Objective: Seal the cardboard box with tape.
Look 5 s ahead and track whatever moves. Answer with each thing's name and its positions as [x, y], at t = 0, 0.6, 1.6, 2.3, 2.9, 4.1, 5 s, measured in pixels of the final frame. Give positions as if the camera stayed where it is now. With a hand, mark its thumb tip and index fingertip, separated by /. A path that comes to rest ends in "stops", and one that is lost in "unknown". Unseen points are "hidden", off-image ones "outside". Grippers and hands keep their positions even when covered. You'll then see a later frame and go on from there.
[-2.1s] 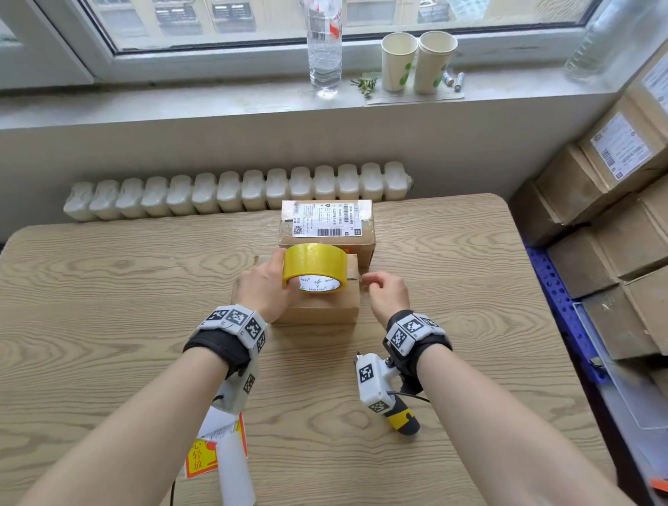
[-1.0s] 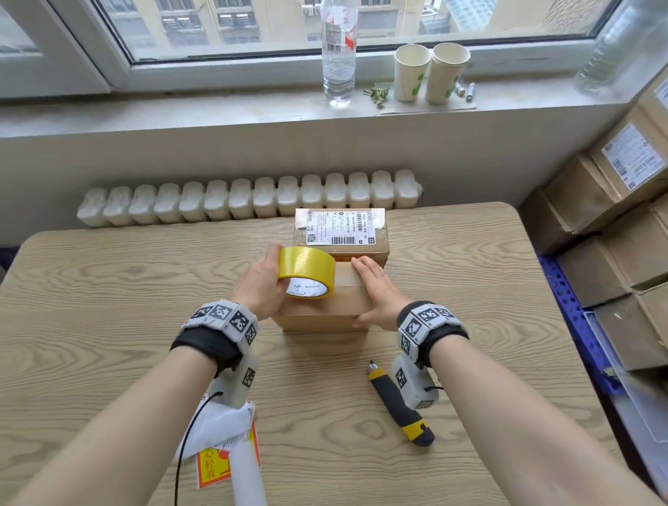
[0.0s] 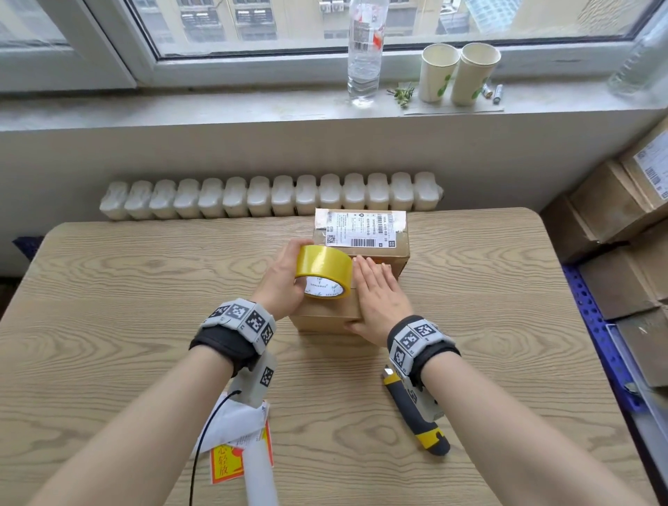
yellow tape roll: [324, 271] [335, 299] [271, 307] [270, 315] [266, 319] [271, 325] [271, 325]
plain cardboard box: [334, 306] [345, 324] [345, 315] [344, 318] [354, 310] [349, 302] [349, 302]
black and yellow utility knife: [414, 413] [414, 413] [414, 413] [414, 413] [414, 413] [414, 413] [400, 398]
left hand: [299, 279]/[312, 244] [339, 304]/[332, 290] [300, 296]/[286, 300] [297, 305]/[283, 308] [278, 304]/[282, 302] [323, 386]/[314, 382] [358, 424]/[358, 414]
right hand: [341, 323]/[358, 256] [359, 338]/[363, 268] [361, 345]/[365, 274] [327, 355]/[332, 297] [300, 344]/[304, 282] [365, 374]/[364, 354] [413, 418]/[408, 387]

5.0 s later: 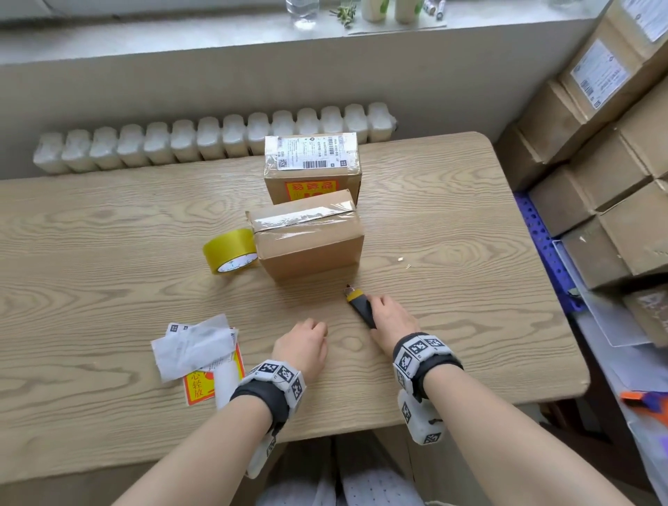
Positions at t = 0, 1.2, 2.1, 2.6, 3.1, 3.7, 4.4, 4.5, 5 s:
yellow tape roll: [231, 250] [230, 244] [225, 258] [209, 269] [207, 270] [208, 263] [194, 260] [190, 265] [175, 265]
black and yellow utility knife: [363, 310] [267, 240] [282, 238] [257, 278] [252, 287] [252, 284] [275, 301] [277, 303] [290, 305]
left hand: [324, 334]/[324, 328] [230, 249]/[222, 221] [240, 252]/[244, 242] [232, 245]/[228, 248] [229, 241]/[230, 247] [228, 238]/[231, 242] [229, 250]/[224, 246] [227, 253]/[222, 250] [210, 267]/[205, 251]
right hand: [375, 325]/[370, 300] [262, 263]/[267, 240] [261, 255]/[286, 224] [222, 274]/[245, 264] [221, 269]/[246, 259] [226, 263]/[240, 272] [249, 286]/[268, 291] [255, 294]/[272, 294] [292, 315]/[299, 297]

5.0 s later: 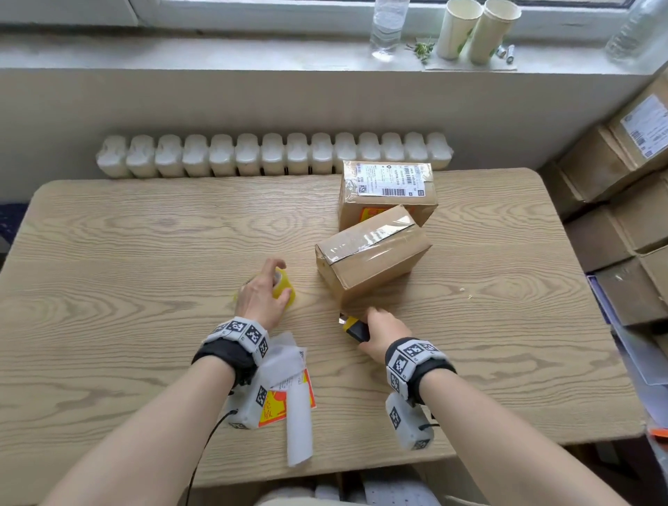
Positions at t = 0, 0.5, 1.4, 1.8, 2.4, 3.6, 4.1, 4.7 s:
yellow tape roll: [278, 289] [281, 296] [292, 295] [292, 295] [292, 295] [292, 295] [292, 295] [275, 310]
plain cardboard box: [372, 252] [372, 252] [378, 244] [372, 258] [383, 265] [396, 274] [393, 271] [391, 272]
black and yellow utility knife: [358, 330] [365, 331] [396, 344] stops
left hand: [289, 288]/[284, 272] [305, 304]/[293, 296] [348, 277]/[323, 246] [337, 277]/[325, 240] [345, 270]/[329, 237] [344, 272]/[350, 269] [357, 293]/[356, 274] [291, 324]/[284, 311]
right hand: [364, 341]/[369, 322] [366, 338]/[369, 318] [367, 275]/[358, 242] [403, 254]/[403, 224] [419, 258]/[431, 231] [406, 296]/[423, 282] [405, 301]/[415, 278] [341, 326]/[338, 318]

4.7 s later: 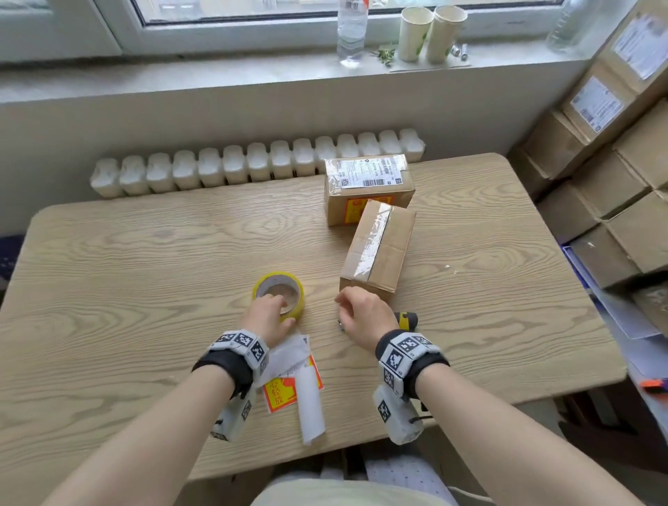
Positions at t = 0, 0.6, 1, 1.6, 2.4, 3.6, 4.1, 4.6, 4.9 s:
yellow tape roll: [278, 294] [297, 290] [310, 290] [324, 291] [315, 297] [315, 274] [320, 278] [345, 305] [357, 307]
left hand: [293, 312]/[284, 301] [291, 292]/[295, 289] [305, 286]/[308, 282] [309, 276]/[315, 278] [331, 269]/[305, 282] [337, 267]/[316, 271] [344, 273]/[341, 262] [365, 285]/[358, 272] [371, 284]/[360, 276]
right hand: [340, 305]/[336, 299] [327, 300]/[325, 285] [331, 272]/[330, 260] [349, 269]/[357, 257] [364, 271]/[365, 274] [398, 287]/[400, 293] [392, 278]/[401, 294] [403, 278]/[421, 280] [415, 272]/[428, 277]

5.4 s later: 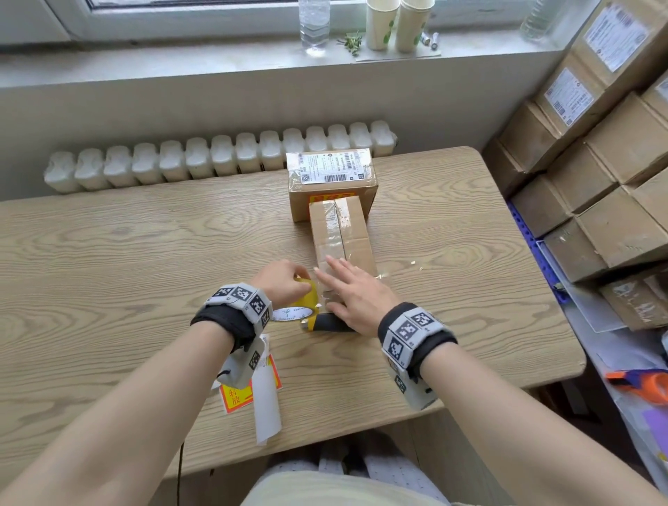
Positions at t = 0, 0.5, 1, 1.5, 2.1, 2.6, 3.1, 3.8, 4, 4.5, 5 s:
yellow tape roll: [295, 303] [283, 299] [281, 296] [280, 300] [278, 303] [285, 303] [288, 298] [281, 308] [283, 315] [274, 311] [259, 293]
black and yellow utility knife: [328, 322] [328, 322] [333, 321] [344, 331] [334, 338] [325, 332] [330, 344] [337, 344] [333, 342] [357, 357] [357, 357]
left hand: [305, 286]/[311, 282] [304, 293]/[298, 289] [303, 293]/[299, 282] [301, 295]/[298, 284] [301, 284]/[296, 282] [302, 282]/[297, 284] [298, 280]/[294, 282] [298, 288]/[293, 290] [302, 291]/[296, 292] [293, 300]/[288, 297] [285, 299]/[282, 297]
right hand: [327, 300]/[316, 263] [340, 305]/[325, 268] [341, 341]/[332, 331] [343, 330]/[336, 312] [324, 331]/[320, 325] [315, 315]/[309, 322] [316, 324]/[319, 332] [349, 355]/[345, 337] [324, 344]/[335, 326] [334, 309]/[321, 276] [340, 315]/[327, 282]

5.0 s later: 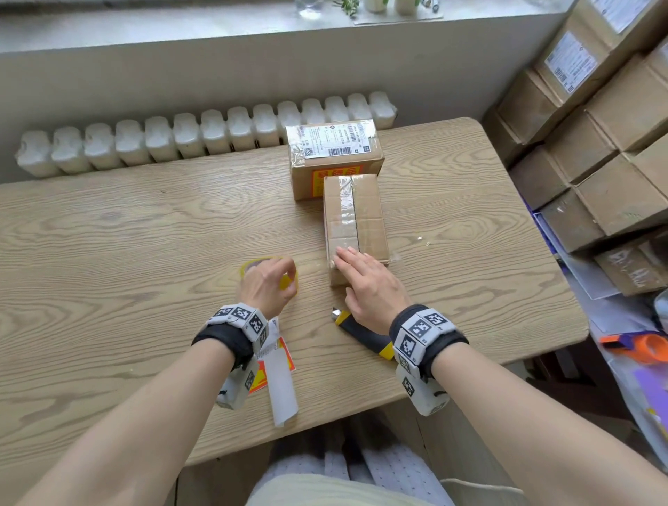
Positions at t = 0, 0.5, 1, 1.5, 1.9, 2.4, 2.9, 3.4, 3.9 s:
plain cardboard box: [355, 224] [355, 229] [355, 229] [355, 229] [356, 227] [358, 227] [356, 226] [355, 224] [361, 240]
left hand: [294, 279]/[291, 278] [297, 307]/[287, 290] [324, 288]/[326, 251] [315, 274]/[321, 249] [333, 272]/[336, 257] [346, 271]/[341, 262] [344, 274]/[335, 269] [344, 275]/[332, 261] [333, 288]/[340, 271]
right hand: [353, 292]/[338, 260] [392, 283]/[379, 247] [405, 290]/[392, 246] [411, 269]/[394, 245] [388, 268]/[377, 247] [382, 262]/[378, 250] [378, 275]/[380, 257] [366, 268]/[381, 244] [396, 280]/[390, 273]

